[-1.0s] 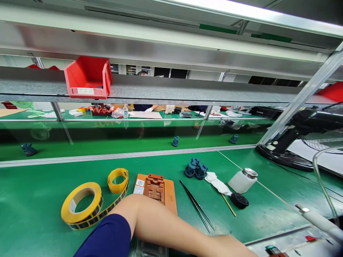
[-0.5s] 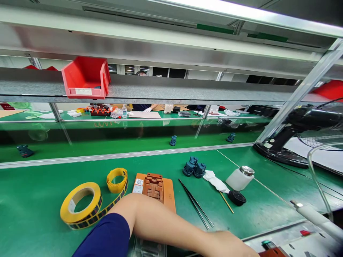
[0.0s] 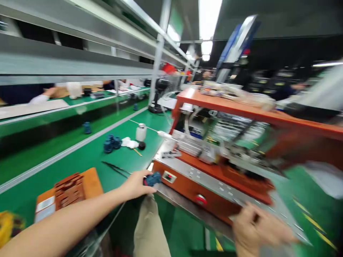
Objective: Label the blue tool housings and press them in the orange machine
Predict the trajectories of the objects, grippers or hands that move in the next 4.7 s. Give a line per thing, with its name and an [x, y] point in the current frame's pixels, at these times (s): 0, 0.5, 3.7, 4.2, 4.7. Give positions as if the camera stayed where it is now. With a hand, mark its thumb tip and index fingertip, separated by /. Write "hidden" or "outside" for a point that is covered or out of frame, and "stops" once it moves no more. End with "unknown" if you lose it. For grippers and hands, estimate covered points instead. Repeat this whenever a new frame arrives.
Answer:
blue tool housing: hidden hidden [86, 199] outside outside
left hand: [156, 190]/[155, 178] [155, 185]/[151, 174] [87, 209]/[95, 196] outside outside

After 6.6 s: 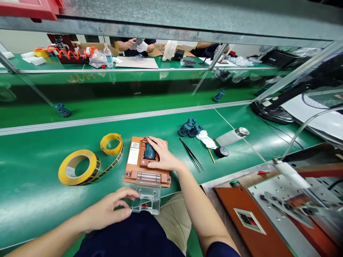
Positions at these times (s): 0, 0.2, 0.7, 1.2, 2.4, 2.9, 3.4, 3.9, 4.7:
black tweezers: [191, 154] [191, 154] [190, 153] [192, 150] [127, 134] [170, 131] [170, 135] [170, 136] [167, 135]
clear hinged jig cover: [146, 199] [150, 200] [150, 162] stops
small dark label with red lettering: hidden hidden hidden hidden [107, 153] [149, 149] [151, 152] stops
left hand: [131, 209]/[138, 198] [131, 206]/[142, 195] [140, 153]/[144, 155] [124, 144]/[121, 143] [108, 151]/[107, 152] [130, 147]/[125, 139] [147, 183]/[150, 170] [146, 183]/[151, 170] [155, 181]/[156, 159]
right hand: [146, 165]/[146, 139] [166, 152]/[166, 142] [191, 160]/[194, 156] [196, 159]/[197, 158] [117, 143]/[124, 139] [157, 139]/[160, 138] [158, 142]/[161, 141] [159, 143]/[161, 142] [157, 142]/[158, 142]

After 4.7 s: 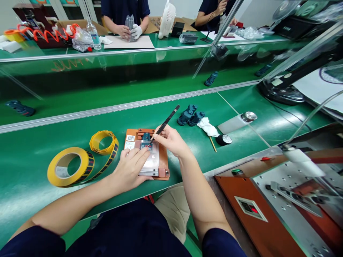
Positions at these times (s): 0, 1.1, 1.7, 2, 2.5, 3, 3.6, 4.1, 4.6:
blue tool housing: [146, 141] [146, 141] [146, 141] [146, 141] [149, 141] [171, 148] [157, 148] [155, 148] [169, 141]
black tweezers: [163, 126] [183, 140] stops
clear hinged jig cover: [149, 158] [148, 194] [147, 193] [146, 192] [142, 198] stops
small dark label with red lettering: [146, 146] [146, 149] [146, 149] [146, 149] [151, 147] hidden hidden hidden [173, 148]
left hand: [152, 176]/[152, 153] [146, 204]/[153, 196] [145, 201]/[151, 199] [143, 201]/[150, 198] [137, 145]/[136, 129] [170, 148]/[170, 135] [157, 135]/[158, 140] [157, 137]/[156, 144] [164, 136]/[166, 127]
right hand: [152, 135]/[154, 134] [164, 151]/[157, 143] [153, 150]/[145, 147] [151, 143]/[146, 140] [146, 158]/[149, 143] [169, 158]/[174, 158] [166, 149]/[151, 156] [156, 154]/[153, 157] [161, 158]/[172, 137]

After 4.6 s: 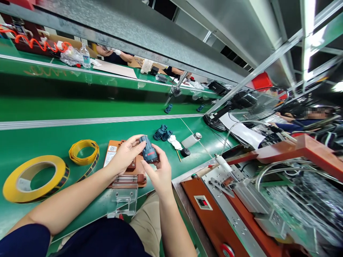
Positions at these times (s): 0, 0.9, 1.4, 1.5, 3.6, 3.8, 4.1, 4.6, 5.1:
blue tool housing: [148, 150] [148, 150] [147, 151] [146, 152] [188, 189] [188, 188] [187, 188] [183, 183] [178, 179]
small dark label with red lettering: [151, 154] [150, 156] [147, 159] [146, 159] hidden hidden hidden hidden hidden
left hand: [147, 142]/[147, 137] [143, 139]/[147, 139] [152, 151]/[149, 139] [145, 144]/[148, 139] [195, 208]/[194, 190] [193, 206]/[193, 190] [192, 204]/[192, 190] [187, 197]/[193, 187] [187, 193]/[187, 181]

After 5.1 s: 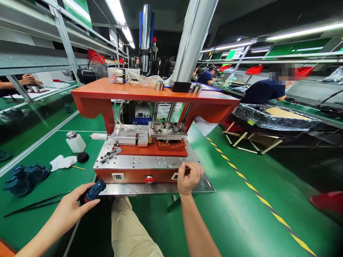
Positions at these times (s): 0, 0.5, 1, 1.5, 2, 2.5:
right hand: [184, 164]/[184, 165] [184, 164]/[184, 165] [185, 163]/[185, 165] [185, 163]/[185, 164] [185, 163]/[185, 164] [183, 149]/[182, 144]

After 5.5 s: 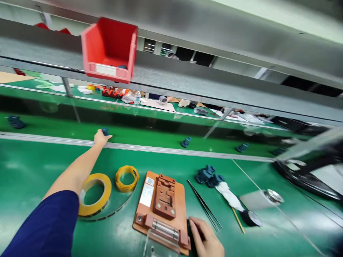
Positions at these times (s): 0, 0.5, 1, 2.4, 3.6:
blue tool housing: [106, 132] [98, 132] stops
blue tool housing: [186, 142] [186, 142] [186, 140] [163, 190] [162, 188]
clear hinged jig cover: [162, 247] [162, 247] hidden outside [161, 208]
left hand: [113, 130]/[107, 127] [168, 132]/[165, 128] [194, 138]/[191, 136] outside [108, 204]/[107, 187]
right hand: [189, 225]/[187, 222] [198, 227]/[191, 225] [196, 227]/[190, 227] [164, 205]/[166, 178] [204, 214]/[204, 210]

